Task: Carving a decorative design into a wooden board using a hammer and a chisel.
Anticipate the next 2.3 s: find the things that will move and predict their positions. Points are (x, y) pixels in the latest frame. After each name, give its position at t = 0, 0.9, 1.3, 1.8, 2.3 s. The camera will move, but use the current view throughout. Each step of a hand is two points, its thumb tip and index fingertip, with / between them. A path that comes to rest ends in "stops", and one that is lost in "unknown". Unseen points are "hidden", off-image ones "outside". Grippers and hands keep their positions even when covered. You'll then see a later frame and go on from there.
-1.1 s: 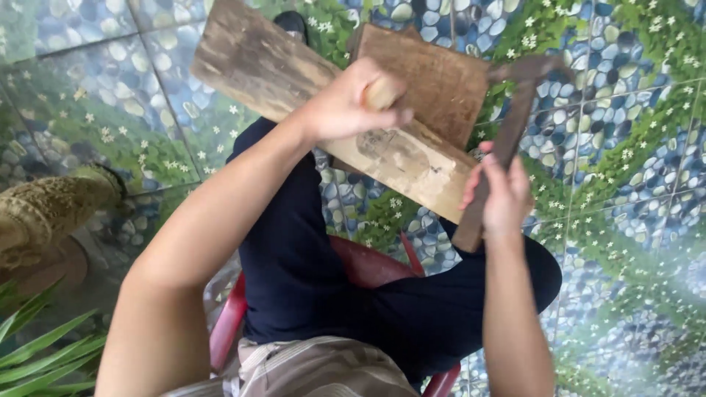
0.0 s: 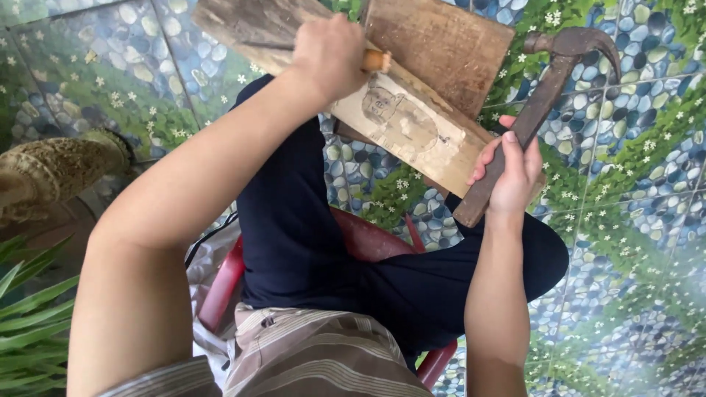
claw hammer with dark wooden handle: (535, 108) (529, 109) (516, 119) (504, 120) (479, 126)
chisel with orange wooden handle: (320, 53) (327, 54) (324, 51) (332, 61) (330, 63)
left hand: (368, 71)/(344, 66) (351, 50)/(351, 61) (349, 49)/(347, 58) (353, 72)/(349, 76) (365, 73)/(355, 52)
right hand: (509, 133)/(501, 120) (504, 132)/(498, 119) (494, 137)/(488, 124) (481, 137)/(478, 122) (454, 167)/(471, 162)

